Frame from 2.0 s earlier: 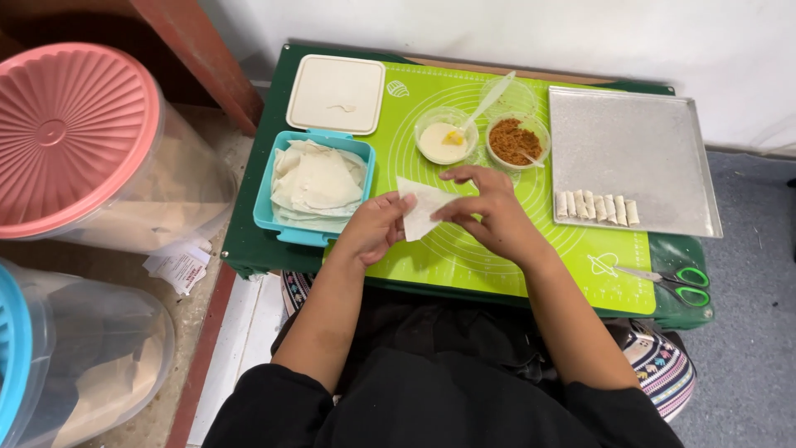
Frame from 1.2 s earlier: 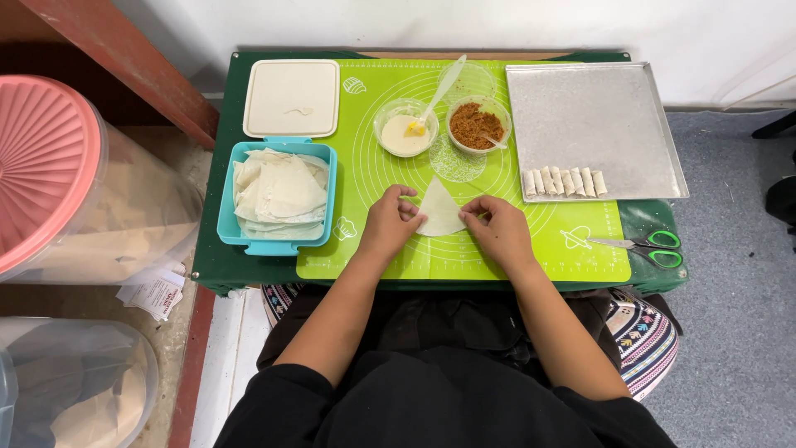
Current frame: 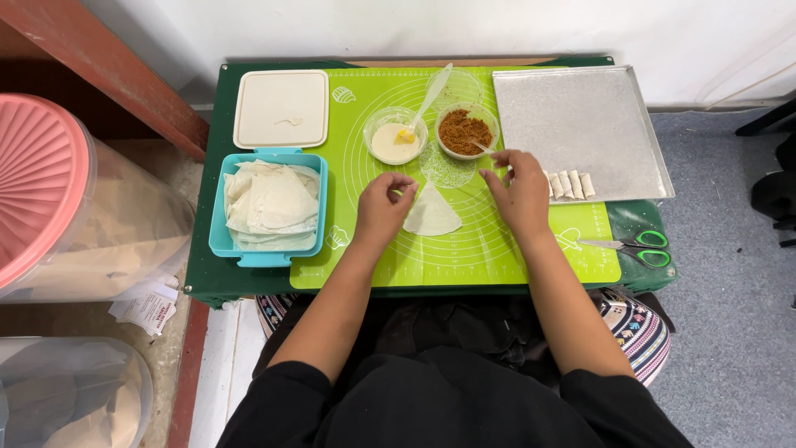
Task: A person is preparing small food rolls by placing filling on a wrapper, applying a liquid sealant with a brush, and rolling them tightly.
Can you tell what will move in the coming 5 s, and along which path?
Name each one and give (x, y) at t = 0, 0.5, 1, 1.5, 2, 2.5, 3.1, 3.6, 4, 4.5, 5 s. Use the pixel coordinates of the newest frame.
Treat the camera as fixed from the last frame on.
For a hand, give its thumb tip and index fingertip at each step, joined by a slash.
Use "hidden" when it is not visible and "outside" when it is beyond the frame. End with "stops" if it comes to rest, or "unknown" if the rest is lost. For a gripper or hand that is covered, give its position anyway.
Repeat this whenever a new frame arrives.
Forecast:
small clear plastic spoon: (483, 147) (480, 134) (482, 128) (487, 132) (489, 134) (494, 133) (495, 133) (491, 133) stops
left hand: (417, 189)/(411, 185) (455, 154)/(455, 167) (456, 148)/(458, 159) (453, 147)/(454, 156) (452, 147)/(453, 157) (451, 148)/(453, 157) (442, 164)/(441, 168) (398, 171)/(401, 174) (393, 178)/(394, 180) (418, 174)/(423, 171) (446, 159)/(443, 155)
right hand: (487, 170)/(493, 159) (498, 140)/(496, 135) (498, 134)/(495, 132) (502, 137)/(499, 134) (502, 141)/(501, 135) (505, 137)/(507, 133) (509, 137)/(514, 133) (505, 136)/(508, 131) (503, 137)/(506, 133) (501, 139)/(503, 134) (499, 142)/(501, 139)

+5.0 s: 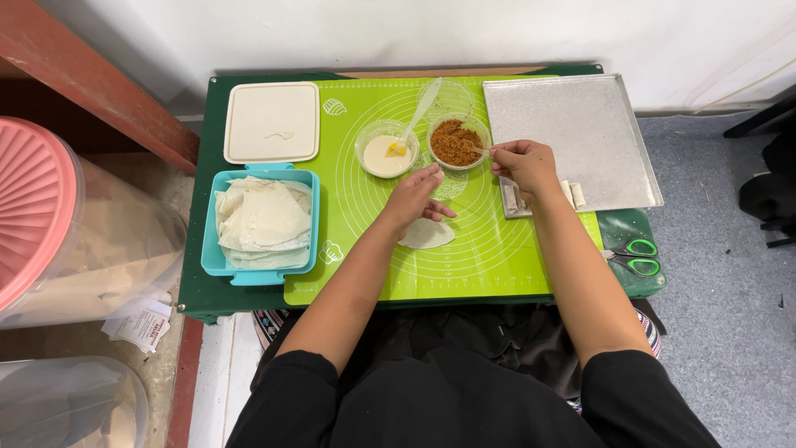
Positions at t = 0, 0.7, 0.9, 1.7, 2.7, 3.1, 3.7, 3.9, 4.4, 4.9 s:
small clear plastic spoon: (481, 151) (481, 150) (480, 151) (448, 216) (439, 231) (439, 234) (436, 240) (437, 239) (438, 236) (428, 234)
left hand: (439, 175)/(436, 169) (410, 185)/(412, 174) (406, 186)/(411, 178) (399, 256)/(396, 228) (403, 245)/(400, 243) stops
right hand: (491, 155)/(493, 151) (491, 156)/(494, 150) (492, 154)/(495, 149) (466, 223)/(467, 219) (458, 238)/(455, 232) (459, 241)/(454, 238) (458, 250)/(453, 248) (458, 245)/(454, 245) (462, 240)/(456, 239) (451, 234)/(444, 236)

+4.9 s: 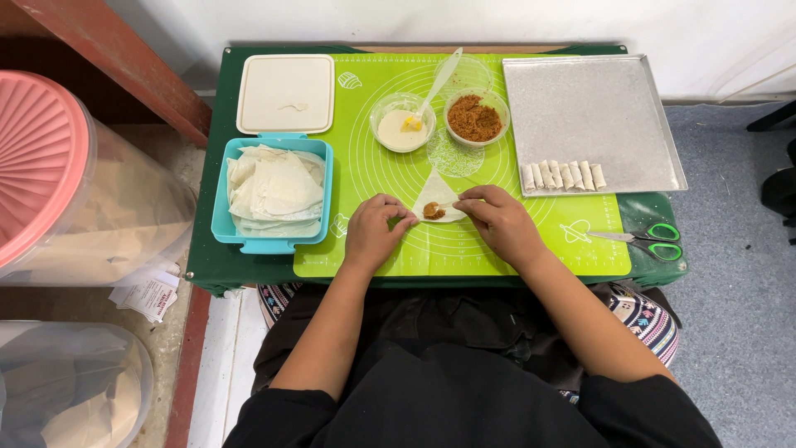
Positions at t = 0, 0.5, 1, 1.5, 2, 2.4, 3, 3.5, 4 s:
small clear plastic spoon: (443, 207) (446, 209) (445, 208) (445, 210) (467, 204) (463, 206) (464, 203) (454, 201) (457, 199)
right hand: (467, 207)/(459, 209) (471, 209)/(462, 211) (468, 208)/(460, 210) (468, 210)/(461, 213) (494, 200)/(485, 206) (489, 201)/(481, 207) (491, 199)/(483, 204) (474, 195)/(471, 197) (480, 197)/(477, 197)

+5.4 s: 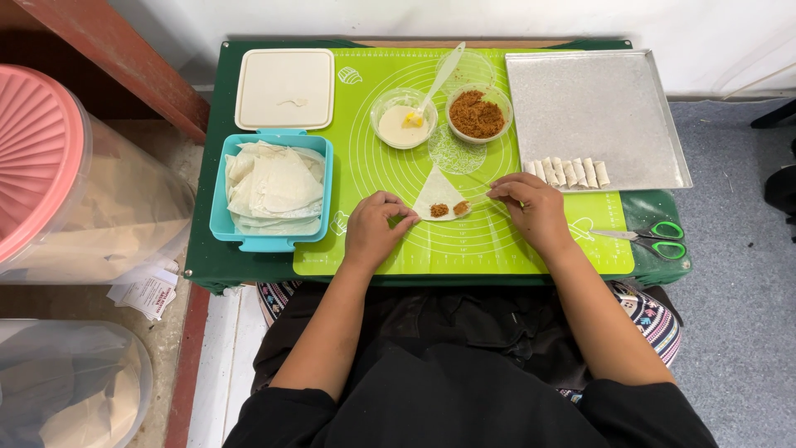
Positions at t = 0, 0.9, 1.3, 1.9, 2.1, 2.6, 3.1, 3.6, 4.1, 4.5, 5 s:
small clear plastic spoon: (474, 202) (478, 199) (468, 205) (499, 122) (499, 123) (504, 124) (510, 124) hidden hidden hidden hidden
pastry brush with yellow head and clear handle: (437, 83) (437, 83) (437, 83) (437, 83) (437, 83) (437, 83) (434, 94) (454, 106) (469, 118) (479, 118) (485, 109)
left hand: (413, 219)/(411, 216) (414, 220)/(412, 217) (414, 220)/(412, 217) (413, 220)/(411, 218) (417, 217)/(411, 211) (385, 145)/(370, 141) (382, 135)/(371, 123) stops
right hand: (500, 192)/(491, 195) (501, 189)/(494, 192) (491, 195)/(485, 198) (519, 125)/(515, 122) (507, 128)/(509, 121) (456, 77)/(475, 57) (428, 73)/(431, 85) (474, 90)/(468, 102) (494, 101)/(492, 108) (502, 101)/(500, 108) (513, 91)/(508, 99)

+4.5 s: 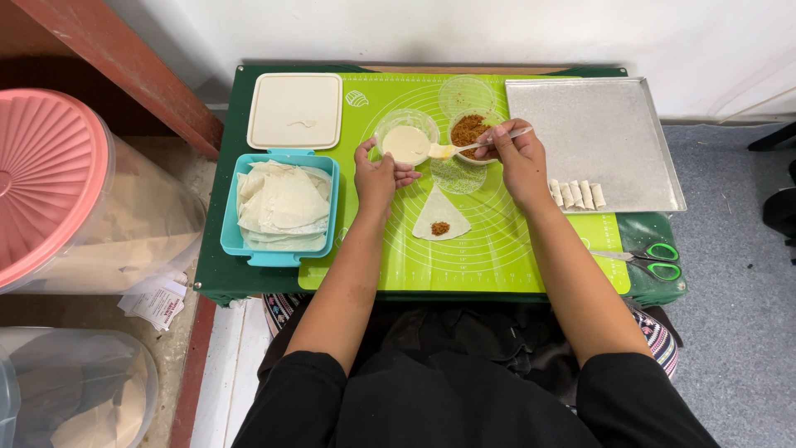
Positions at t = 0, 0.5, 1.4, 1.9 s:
left hand: (387, 156)/(376, 143) (387, 157)/(376, 145) (388, 158)/(375, 150) (409, 191)/(409, 182)
right hand: (502, 127)/(500, 134) (511, 118)/(507, 125) (525, 121)/(504, 122) (523, 131)/(512, 134)

